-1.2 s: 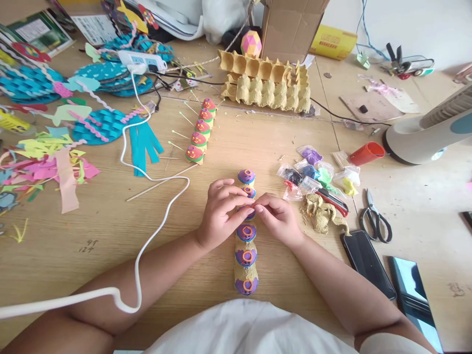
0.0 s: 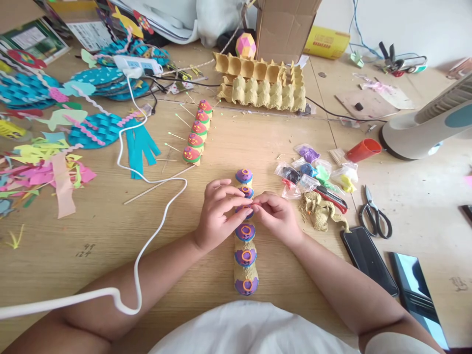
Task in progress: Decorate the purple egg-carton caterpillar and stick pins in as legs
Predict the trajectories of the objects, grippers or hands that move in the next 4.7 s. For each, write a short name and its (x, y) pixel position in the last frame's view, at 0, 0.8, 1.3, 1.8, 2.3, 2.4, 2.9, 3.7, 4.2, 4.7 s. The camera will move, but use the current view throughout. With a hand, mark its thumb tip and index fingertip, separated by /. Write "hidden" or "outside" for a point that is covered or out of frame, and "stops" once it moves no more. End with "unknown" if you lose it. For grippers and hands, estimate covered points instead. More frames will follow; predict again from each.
left hand: (248, 206)/(250, 203) (243, 197)/(246, 197) (244, 199)/(243, 198) (240, 195)/(242, 195) (240, 195)/(244, 194) (240, 195)/(244, 194) (240, 196)/(244, 195) (239, 196)/(244, 195) (240, 195)/(244, 194) (234, 191)/(237, 192)
right hand: (252, 206)/(250, 206) (258, 202)/(259, 206) (262, 197)/(261, 210) (263, 194)/(263, 192) (264, 194)/(262, 195) (266, 193)/(263, 198) (262, 198)/(262, 196) (270, 192)/(264, 200) (263, 195)/(260, 196) (278, 185)/(274, 191)

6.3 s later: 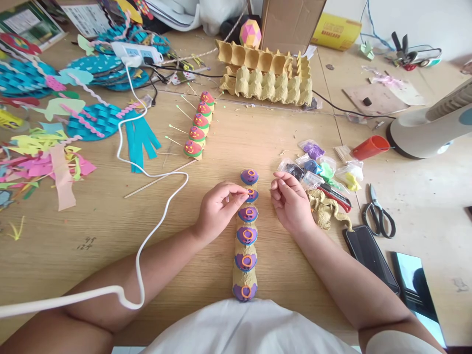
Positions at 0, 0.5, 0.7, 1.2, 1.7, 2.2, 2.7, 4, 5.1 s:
thin orange clay strip: (276, 177) (270, 181) (259, 190) (254, 199) (255, 199) (255, 197) (255, 196) (260, 181) (260, 182)
left hand: (246, 194)/(247, 194) (246, 193)/(248, 192) (249, 198)/(249, 196) (249, 202)/(251, 199) (249, 203)/(255, 199) (250, 202)/(256, 196) (249, 202)/(258, 195) (245, 189)/(246, 169) (245, 189)/(246, 169)
right hand: (277, 180)/(277, 175) (273, 180)/(269, 178) (263, 187)/(260, 190) (254, 202)/(252, 202) (253, 201)/(252, 204) (252, 200)/(251, 202) (253, 198)/(252, 201) (256, 182)/(254, 180) (257, 183)/(256, 181)

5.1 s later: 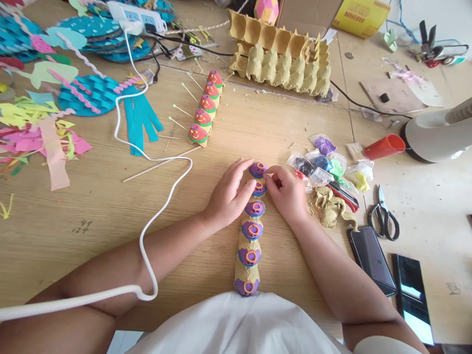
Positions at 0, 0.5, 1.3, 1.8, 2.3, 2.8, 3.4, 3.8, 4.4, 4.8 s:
thin orange clay strip: (268, 175) (280, 173) (269, 191) (265, 198) stops
left hand: (253, 182)/(255, 160) (250, 180)/(252, 160) (260, 196)/(264, 189) (264, 200)/(265, 198) (262, 198)/(264, 197) stops
right hand: (265, 176)/(264, 174) (278, 169)/(280, 173) (273, 190)/(272, 196) (263, 197)/(263, 201) (264, 198)/(262, 199) (264, 199)/(264, 198) (263, 199)/(264, 197) (263, 199)/(266, 195) (265, 199)/(260, 198) (265, 199)/(259, 196)

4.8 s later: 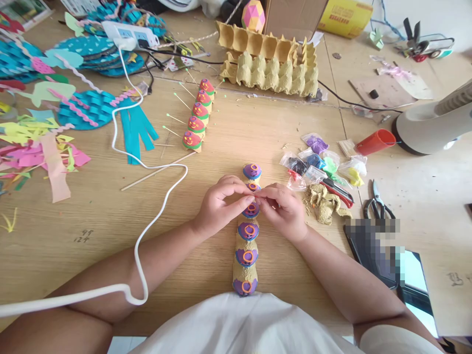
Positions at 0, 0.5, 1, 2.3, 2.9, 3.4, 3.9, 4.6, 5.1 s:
thin orange clay strip: (256, 196) (256, 196) (255, 196) (253, 195) (253, 185) (253, 184) (256, 182) (264, 181) (270, 181)
left hand: (253, 197)/(254, 198) (252, 196)/(254, 199) (252, 196)/(254, 199) (251, 197)/(253, 199) (247, 187)/(250, 189) (243, 184)/(250, 187) (242, 183)/(249, 186) (245, 186)/(243, 188) (243, 183)/(241, 186)
right hand: (257, 199)/(251, 196) (255, 198)/(254, 194) (255, 200)/(254, 196) (256, 201)/(251, 198) (265, 187)/(262, 182) (267, 184)/(265, 185) (272, 177)/(266, 171) (289, 165)/(282, 182) (278, 170)/(278, 172)

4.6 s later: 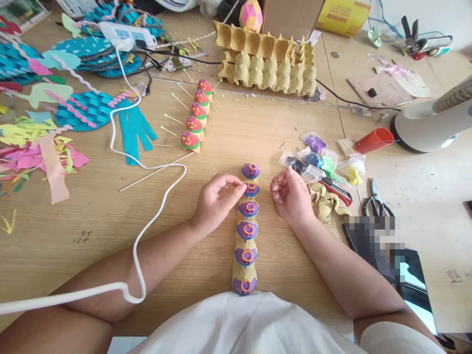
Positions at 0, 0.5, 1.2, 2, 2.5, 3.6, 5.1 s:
left hand: (243, 185)/(242, 187) (241, 183)/(240, 185) (239, 178)/(239, 180) (240, 178)/(245, 177) (242, 180)/(242, 181) (246, 164)/(244, 164) (248, 169)/(250, 164)
right hand: (287, 164)/(280, 181) (276, 169)/(276, 171) (258, 177)/(258, 180) (271, 164)/(268, 178) (274, 163)/(268, 171) (273, 168)/(265, 176) (274, 171)/(268, 178)

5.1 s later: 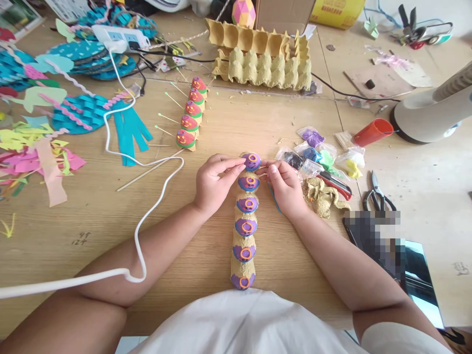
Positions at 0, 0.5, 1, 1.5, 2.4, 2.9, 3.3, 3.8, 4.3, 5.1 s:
blue plastic sculpting tool: (276, 200) (276, 200) (276, 200) (276, 200) (276, 200) (276, 200) (276, 200) (276, 200) (276, 200) (266, 189)
left hand: (244, 165)/(246, 161) (245, 166)/(244, 164) (243, 166)/(245, 162) (241, 166)/(244, 164) (244, 165)/(242, 166) (239, 160)/(238, 157) (239, 162)/(241, 154) (236, 162)/(238, 153) (235, 162)/(237, 153) (243, 166)/(249, 160)
right hand: (270, 166)/(264, 173) (269, 167)/(263, 175) (270, 167)/(265, 175) (269, 166)/(264, 173) (269, 166)/(264, 174) (270, 165)/(266, 173) (261, 168)/(260, 176) (276, 158)/(274, 158) (267, 178)/(271, 180) (266, 188)/(269, 192)

